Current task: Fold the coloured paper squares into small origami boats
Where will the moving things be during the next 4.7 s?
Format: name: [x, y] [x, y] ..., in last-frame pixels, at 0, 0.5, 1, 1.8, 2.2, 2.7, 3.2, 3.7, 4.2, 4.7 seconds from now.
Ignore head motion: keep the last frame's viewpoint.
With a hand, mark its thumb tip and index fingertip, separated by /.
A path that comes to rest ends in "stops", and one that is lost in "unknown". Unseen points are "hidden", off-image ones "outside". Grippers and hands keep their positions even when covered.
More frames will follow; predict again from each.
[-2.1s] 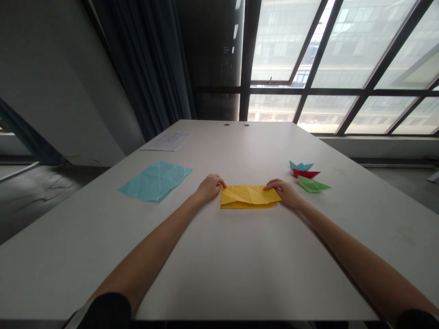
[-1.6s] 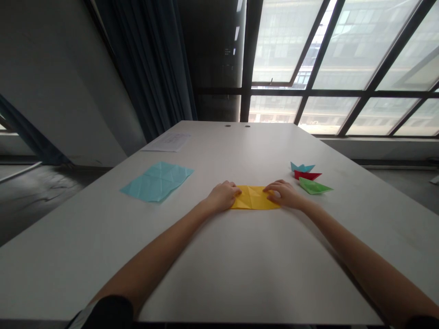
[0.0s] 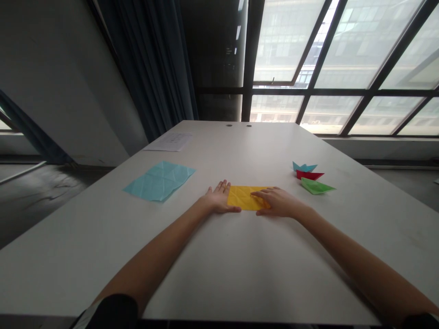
yellow paper square: [250, 198] [250, 197] [249, 191] [254, 199] [253, 198] [253, 193] stops
left hand: [240, 210]/[231, 185] [238, 206]/[231, 179] [231, 194]/[227, 178] [228, 191]/[227, 182] [226, 192]/[225, 186] [225, 188]/[226, 187] [220, 185]/[224, 185] [225, 178]/[225, 173] [227, 184]/[228, 178] [226, 176]/[225, 175]
right hand: [257, 213]/[251, 195] [260, 202]/[260, 206] [265, 179]/[264, 183] [273, 193]/[271, 181] [277, 192]/[274, 180] [279, 194]/[276, 189] [282, 191]/[279, 191] [283, 182]/[280, 180] [279, 187]/[276, 182] [280, 183]/[278, 181]

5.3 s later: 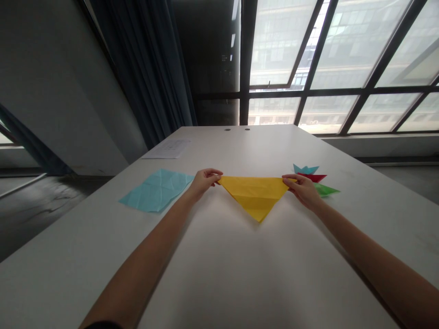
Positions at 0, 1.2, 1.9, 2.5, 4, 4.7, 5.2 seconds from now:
yellow paper square: [255, 194] [253, 205] [255, 199] [265, 213] [274, 195] stops
left hand: [222, 177]/[223, 174] [256, 228]/[249, 195] [247, 204]/[248, 206] [256, 194]/[255, 196] [235, 177]/[232, 172] stops
right hand: [285, 180]/[282, 178] [264, 225]/[257, 204] [263, 208]/[261, 206] [261, 188]/[254, 174] [281, 176]/[277, 170] stops

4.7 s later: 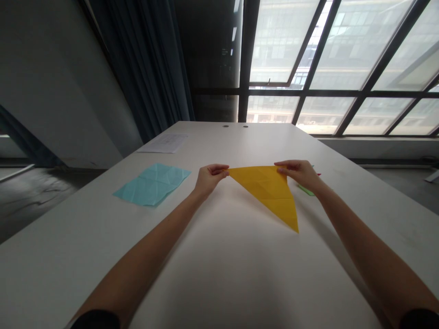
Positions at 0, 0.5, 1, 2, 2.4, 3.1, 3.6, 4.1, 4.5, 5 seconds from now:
yellow paper square: [270, 188] [270, 189] [272, 188] [271, 187] [272, 187] [268, 197] [265, 200] stops
left hand: [232, 173]/[229, 167] [229, 172]/[227, 169] [231, 174]/[228, 170] [230, 173]/[226, 170] [229, 172]/[228, 168] [227, 179]/[233, 179] [224, 182]/[233, 181] [225, 182]/[232, 182] [255, 198]/[252, 189] [256, 202]/[252, 188]
right hand: [279, 170]/[274, 165] [277, 170]/[273, 165] [278, 170]/[274, 164] [279, 168]/[275, 164] [279, 168]/[275, 163] [271, 178]/[266, 177] [269, 183]/[263, 181] stops

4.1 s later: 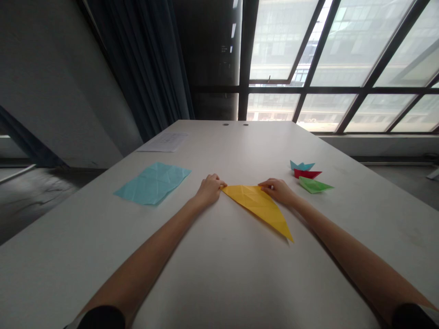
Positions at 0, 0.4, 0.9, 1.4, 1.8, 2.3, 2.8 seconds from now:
left hand: [220, 186]/[227, 186] [250, 203]/[248, 193] [251, 207]/[248, 192] [251, 209]/[248, 192] [250, 211]/[247, 191] [249, 210]/[238, 186] [244, 208]/[227, 185]
right hand: [262, 188]/[258, 187] [262, 188]/[258, 187] [262, 188]/[258, 187] [250, 214]/[257, 207] [262, 228]/[261, 211] [282, 248]/[273, 221] [282, 247]/[274, 222]

